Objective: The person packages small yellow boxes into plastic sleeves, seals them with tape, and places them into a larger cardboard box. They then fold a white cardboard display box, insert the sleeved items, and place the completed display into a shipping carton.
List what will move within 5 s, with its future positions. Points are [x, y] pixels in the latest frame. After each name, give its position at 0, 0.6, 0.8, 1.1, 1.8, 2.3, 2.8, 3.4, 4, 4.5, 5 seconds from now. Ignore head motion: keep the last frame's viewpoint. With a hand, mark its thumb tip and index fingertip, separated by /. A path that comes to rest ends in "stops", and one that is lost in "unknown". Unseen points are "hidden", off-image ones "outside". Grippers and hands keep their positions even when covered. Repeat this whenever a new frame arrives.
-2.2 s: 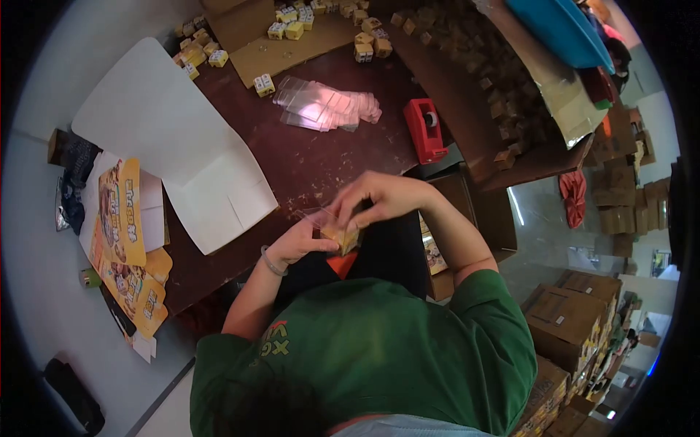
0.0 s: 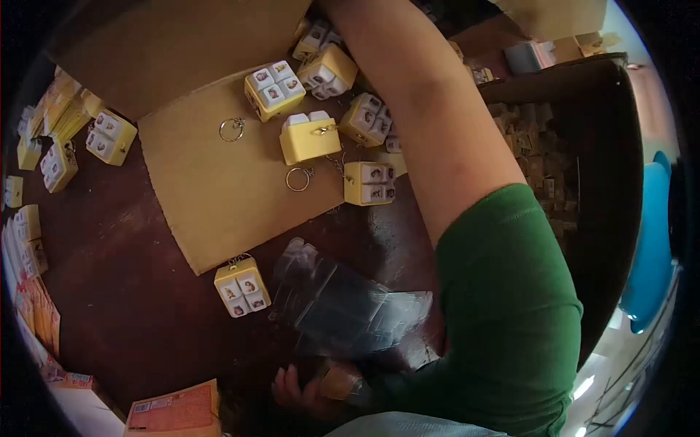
clear plastic sleeve with yellow insert: [339, 382] [348, 383] [349, 379] [361, 389] [353, 419] [353, 424] [350, 425] [345, 425] [344, 427] [355, 420] [350, 425]
yellow keychain cube: hidden hidden hidden [368, 234] [384, 417] [406, 384] [401, 383] [393, 411] [392, 402] [396, 404] outside
left hand: [324, 375]/[308, 377] [357, 377]/[328, 380] [355, 377]/[327, 381] [361, 391]/[339, 393] [354, 422]/[340, 421] [353, 426]/[344, 427] [352, 425]/[343, 427] [351, 424]/[340, 425] [351, 425]/[340, 426] [356, 423]/[343, 421] [356, 425]/[346, 418]
right hand: outside [403, 45]/[395, 30] [388, 137]/[390, 102] [354, 246]/[362, 202] [372, 428]/[375, 413] [388, 391]/[409, 378] [386, 395]/[406, 373] [391, 410]/[392, 412] [397, 410]/[390, 392] [387, 409]/[400, 399] outside

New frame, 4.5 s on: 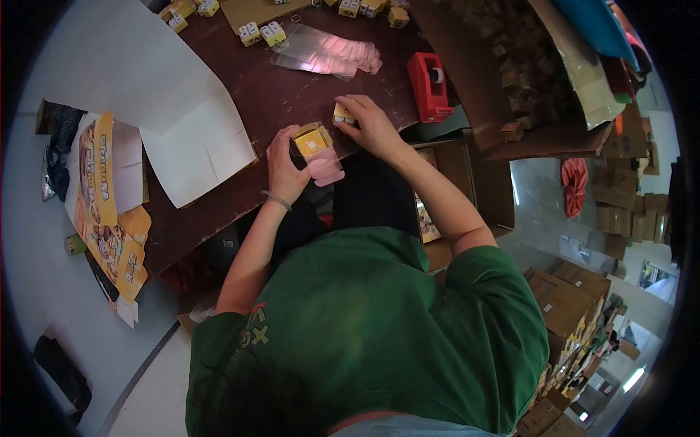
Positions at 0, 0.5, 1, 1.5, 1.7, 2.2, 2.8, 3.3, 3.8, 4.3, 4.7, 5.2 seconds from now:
clear plastic sleeve with yellow insert: [313, 143] [307, 151] [311, 151] [308, 149] [305, 145] [307, 151] [320, 139] [345, 129] [390, 105] [393, 105] [393, 106] [372, 121]
yellow keychain cube: [345, 113] [307, 138] [309, 140] [309, 139] [307, 141] [304, 147] [320, 135] [336, 126] [380, 102] [382, 103] [383, 103] [358, 116]
red tape dispenser: [430, 86] [430, 86] [430, 86] [430, 86] [430, 86] [430, 86] [430, 86] [429, 84] [392, 84] [399, 88] stops
left hand: [318, 156]/[297, 128] [315, 154]/[301, 129] [302, 139]/[307, 118] [308, 137]/[314, 125] [306, 137]/[311, 127] [289, 144]/[299, 122] [318, 153]/[303, 126] [341, 139]/[340, 108] [385, 111]/[380, 82] [391, 112]/[392, 90] [391, 112]/[393, 90] [357, 112]/[364, 96]
right hand: [339, 123]/[341, 96] [313, 143]/[305, 121] [316, 130]/[311, 124] [332, 172]/[315, 162] [314, 148]/[305, 122] [304, 140]/[300, 130] [316, 155]/[315, 120] [421, 110]/[455, 89] [412, 98]/[409, 106] [422, 116]/[422, 112] [420, 123]/[414, 127] [373, 130]/[373, 105]

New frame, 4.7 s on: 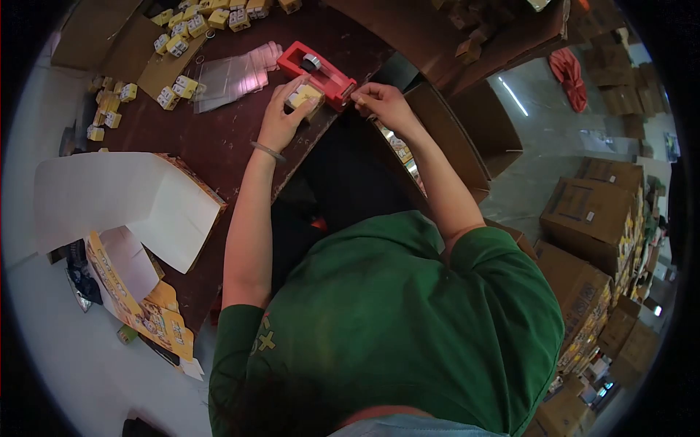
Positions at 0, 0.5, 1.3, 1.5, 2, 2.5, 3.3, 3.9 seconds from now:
clear plastic sleeve with yellow insert: [305, 99] [284, 127] [285, 121] [319, 107] [314, 109] [302, 121] [143, 230] [147, 226]
yellow keychain cube: [303, 97] [281, 126] hidden hidden hidden hidden hidden hidden
left hand: [314, 102]/[307, 78] [279, 122]/[280, 102] [291, 116]/[285, 90] [322, 106]/[324, 87] [319, 105]/[321, 85] [279, 108]/[289, 99] [209, 249]/[204, 250] [220, 221]/[210, 217]
right hand: [352, 95]/[351, 101] [298, 133]/[288, 109] [325, 91]/[332, 76] [341, 80]/[345, 78] [348, 110]/[342, 111] [318, 144]/[314, 113] [151, 231]/[132, 228] [221, 75]/[230, 55]

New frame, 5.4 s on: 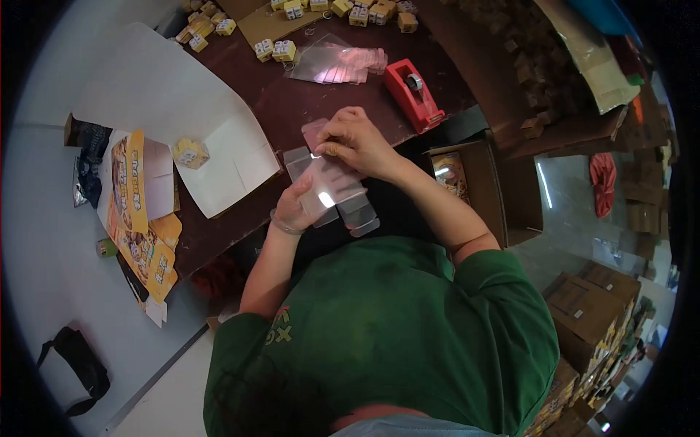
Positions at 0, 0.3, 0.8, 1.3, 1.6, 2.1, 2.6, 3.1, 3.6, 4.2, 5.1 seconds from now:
clear plastic sleeve: [328, 184] [317, 173] [340, 217] [336, 227] [340, 208] [330, 208] [335, 192] [340, 161] [335, 167] [364, 194] [319, 155]
small yellow printed box insert: hidden hidden hidden hidden hidden hidden hidden hidden hidden [361, 135] [350, 146]
left hand: [310, 176]/[340, 141] [321, 191]/[329, 160] [319, 214]/[333, 199] [325, 234]/[339, 210] [342, 215]/[336, 189] [336, 214]/[329, 190] [323, 190]/[333, 167] [305, 149]/[324, 148] [316, 145]/[332, 145] [345, 131]/[369, 147] [264, 157]/[281, 141]
right hand: [324, 149]/[327, 143] [332, 179]/[325, 159] [335, 205]/[331, 195] [329, 213]/[324, 200] [338, 194]/[328, 183] [348, 206]/[338, 192] [336, 190]/[327, 158] [383, 36]/[390, 13] [491, 14]/[506, 7] [380, 159]/[367, 120] [355, 166]/[364, 114]

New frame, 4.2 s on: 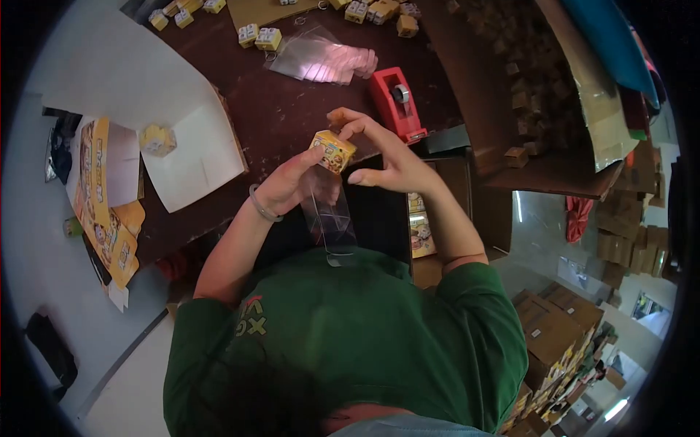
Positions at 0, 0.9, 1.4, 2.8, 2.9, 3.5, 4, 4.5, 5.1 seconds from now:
clear plastic sleeve: [328, 213] [285, 167] [282, 177] [307, 149] [307, 149] [299, 159] [299, 158] [301, 158] [301, 167]
small yellow printed box insert: [332, 151] [318, 165] [305, 171] [306, 147] [306, 147] [298, 157] [297, 158] [299, 158] hidden
yellow keychain cube: hidden hidden hidden [354, 26] [345, 45] [325, 129] [328, 130] [320, 122] [289, 161]
left hand: [317, 144]/[340, 162] [226, 164]/[247, 146] [234, 166]/[252, 152] [311, 164]/[292, 138] [312, 164]/[292, 138] [303, 175]/[287, 148] stops
right hand: [349, 183]/[342, 138] [320, 189]/[338, 132] [306, 196]/[315, 147] [356, 20]/[354, 20] [343, 40]/[339, 39] [331, 152]/[334, 111] [341, 133]/[334, 109] [321, 135]/[316, 103] [295, 171]/[284, 138]

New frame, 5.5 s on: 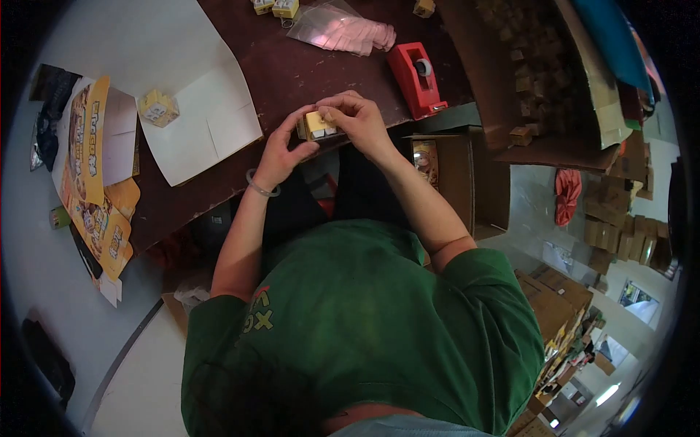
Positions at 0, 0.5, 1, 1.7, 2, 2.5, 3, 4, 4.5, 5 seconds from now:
red tape dispenser: [417, 80] [417, 80] [417, 80] [417, 80] [423, 78] [433, 79] stops
clear plastic sleeve: [319, 128] [315, 124] [320, 135] [342, 110] [360, 106] [408, 103] [404, 102] [414, 107] [412, 106] [405, 99]
small yellow printed box insert: hidden hidden hidden hidden [361, 108] [408, 105] [405, 104] [414, 106] [413, 105] [406, 98]
yellow keychain cube: [318, 123] [312, 120] [319, 133] [348, 110] [360, 102] [407, 100] [403, 99] hidden hidden hidden
left hand: [312, 140]/[310, 105] [318, 119]/[324, 105] [330, 149]/[320, 121] [339, 121]/[330, 92] [372, 112]/[373, 85] [418, 110]/[420, 95] [412, 99]/[414, 87] [418, 110]/[421, 94] [421, 110]/[426, 91] [414, 99]/[417, 86]
right hand: [324, 110]/[319, 107] [324, 127]/[322, 111] [319, 125]/[313, 119] [350, 135]/[342, 99] [424, 112]/[435, 93] [448, 104]/[445, 105] [421, 124]/[419, 117] [432, 97]/[435, 96] [431, 121]/[424, 120] [403, 121]/[421, 101]

